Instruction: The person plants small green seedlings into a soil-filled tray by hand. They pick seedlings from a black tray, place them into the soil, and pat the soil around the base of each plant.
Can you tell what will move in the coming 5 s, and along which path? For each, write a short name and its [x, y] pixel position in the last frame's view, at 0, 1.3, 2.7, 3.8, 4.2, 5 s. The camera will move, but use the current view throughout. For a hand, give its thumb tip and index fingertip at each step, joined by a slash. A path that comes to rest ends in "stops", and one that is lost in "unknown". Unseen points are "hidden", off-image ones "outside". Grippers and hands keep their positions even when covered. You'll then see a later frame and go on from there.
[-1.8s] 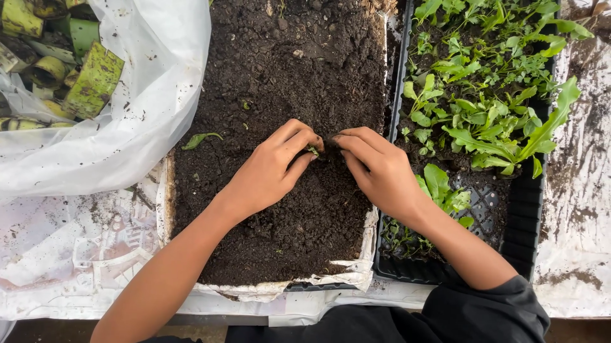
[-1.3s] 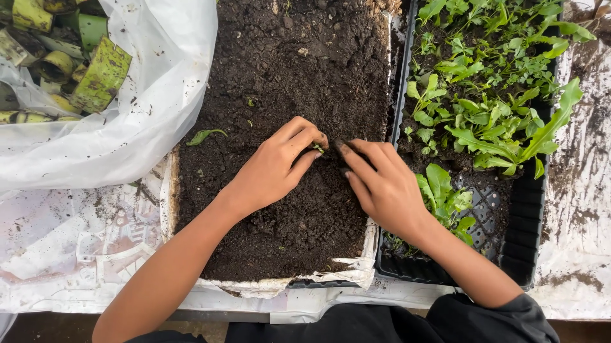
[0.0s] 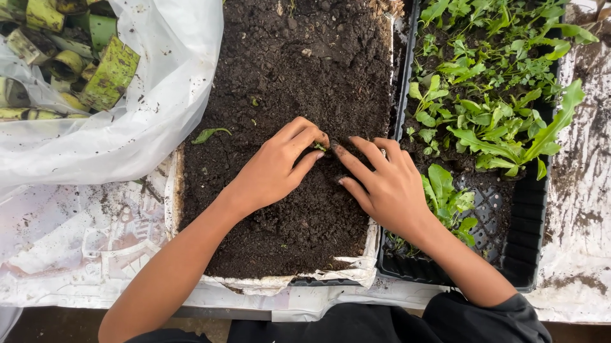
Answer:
right hand: [344, 175]/[340, 150] [359, 155]/[353, 147] [335, 177]/[328, 148] [335, 191]/[334, 156] [341, 183]/[334, 149] [337, 161]/[335, 138]

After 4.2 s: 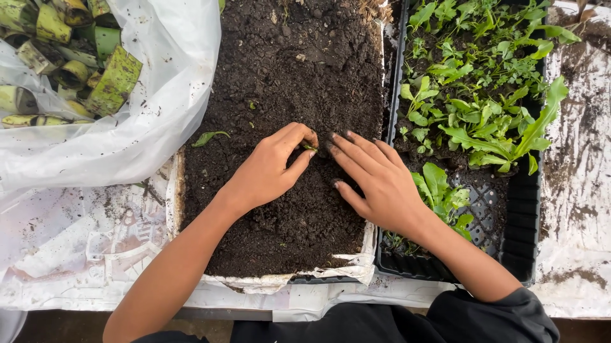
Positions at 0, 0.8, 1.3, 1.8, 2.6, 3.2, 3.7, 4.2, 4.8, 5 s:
small green seedling in leaf pot: [309, 147] [320, 152] [321, 147] [332, 150] [329, 151] hidden hidden hidden hidden hidden
left hand: [309, 151]/[317, 146] [314, 154]/[319, 144] [315, 155]/[324, 141] [317, 159]/[327, 142] [318, 158]/[329, 142] [381, 174]/[397, 166] [453, 204]/[477, 198] [464, 196]/[486, 185] [476, 195]/[493, 184] [472, 196]/[491, 187]
right hand: [337, 181]/[329, 149] [333, 161]/[330, 138] [327, 156]/[329, 136] [334, 161]/[338, 138] [337, 164]/[336, 141] [436, 196]/[457, 174] [488, 184]/[512, 174] [490, 185]/[508, 174] [490, 180]/[504, 175] [492, 178]/[506, 172]

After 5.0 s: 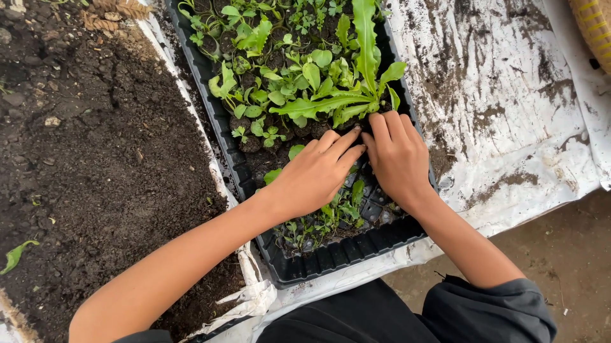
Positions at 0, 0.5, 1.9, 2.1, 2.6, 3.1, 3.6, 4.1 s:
left hand: [343, 168]/[358, 149] [342, 173]/[358, 154] [177, 276]/[191, 271] [95, 315]/[109, 311] outside outside outside outside
right hand: [367, 131]/[374, 121] [370, 132]/[373, 121] [305, 186]/[303, 175] [229, 229]/[222, 218] outside outside outside outside

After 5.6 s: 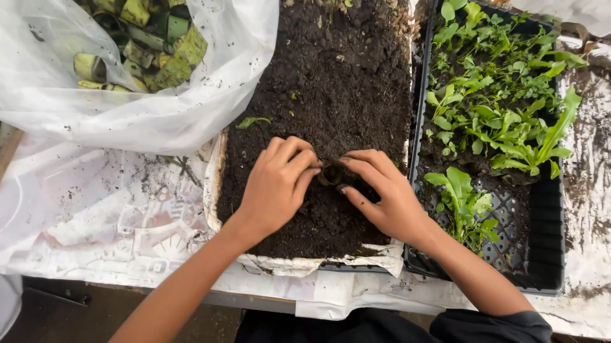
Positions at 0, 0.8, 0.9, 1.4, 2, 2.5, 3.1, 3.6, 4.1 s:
left hand: [316, 167]/[314, 171] [315, 169]/[316, 175] [314, 169]/[318, 174] [313, 165]/[327, 157] [417, 228]/[429, 219] [418, 228]/[421, 218] [425, 222]/[425, 212] [420, 226]/[421, 216] [440, 232]/[456, 204]
right hand: [346, 185]/[340, 162] [352, 203]/[331, 188] [353, 203]/[331, 189] [365, 208]/[350, 184] [433, 223]/[433, 219] [422, 230]/[424, 225] [439, 227]/[439, 217] [422, 227]/[426, 226] [451, 236]/[452, 232]

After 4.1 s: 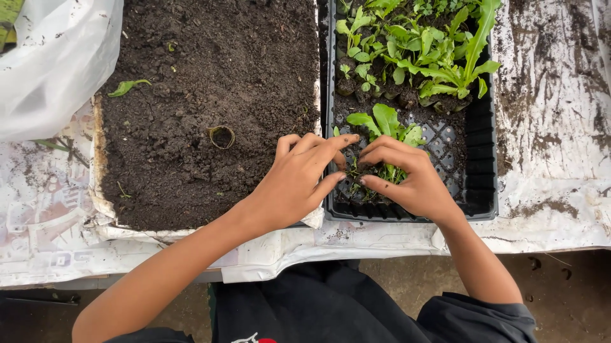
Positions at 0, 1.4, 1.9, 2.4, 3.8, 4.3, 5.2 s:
thin-stemmed green seedling: [337, 137] [337, 156] [325, 144] [288, 108] [254, 98] [214, 103] [208, 111]
left hand: [342, 173]/[354, 140] [317, 162]/[334, 130] [305, 148]/[329, 118] [277, 118]/[273, 102] [248, 103]/[242, 81] [205, 112]/[195, 75] [198, 120]/[190, 87]
right hand: [361, 175]/[360, 171] [351, 167]/[349, 168] [332, 168]/[332, 130] [285, 137]/[283, 134] [264, 140]/[264, 143] [269, 132]/[265, 106] [268, 143]/[258, 109]

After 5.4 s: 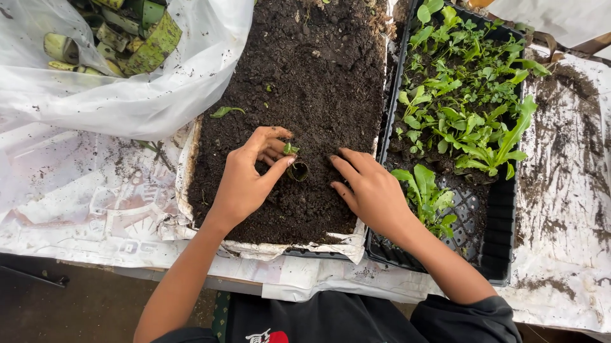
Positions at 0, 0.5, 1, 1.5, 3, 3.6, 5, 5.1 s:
thin-stemmed green seedling: [290, 150] [290, 153] [287, 156] [287, 156] [288, 159] [286, 161] [293, 156] [292, 157]
left hand: [288, 158]/[288, 133] [289, 162]/[288, 137] [286, 163]/[286, 139] [286, 163]/[287, 139] [288, 164]/[295, 141] [290, 165]/[294, 141] [294, 165]/[300, 145] [293, 164]/[302, 146]
right hand: [336, 182]/[332, 161] [337, 171]/[330, 160] [318, 170]/[310, 142] [327, 189]/[315, 173] [328, 178]/[320, 169] [325, 175]/[314, 175] [323, 188]/[316, 168] [325, 188]/[314, 170]

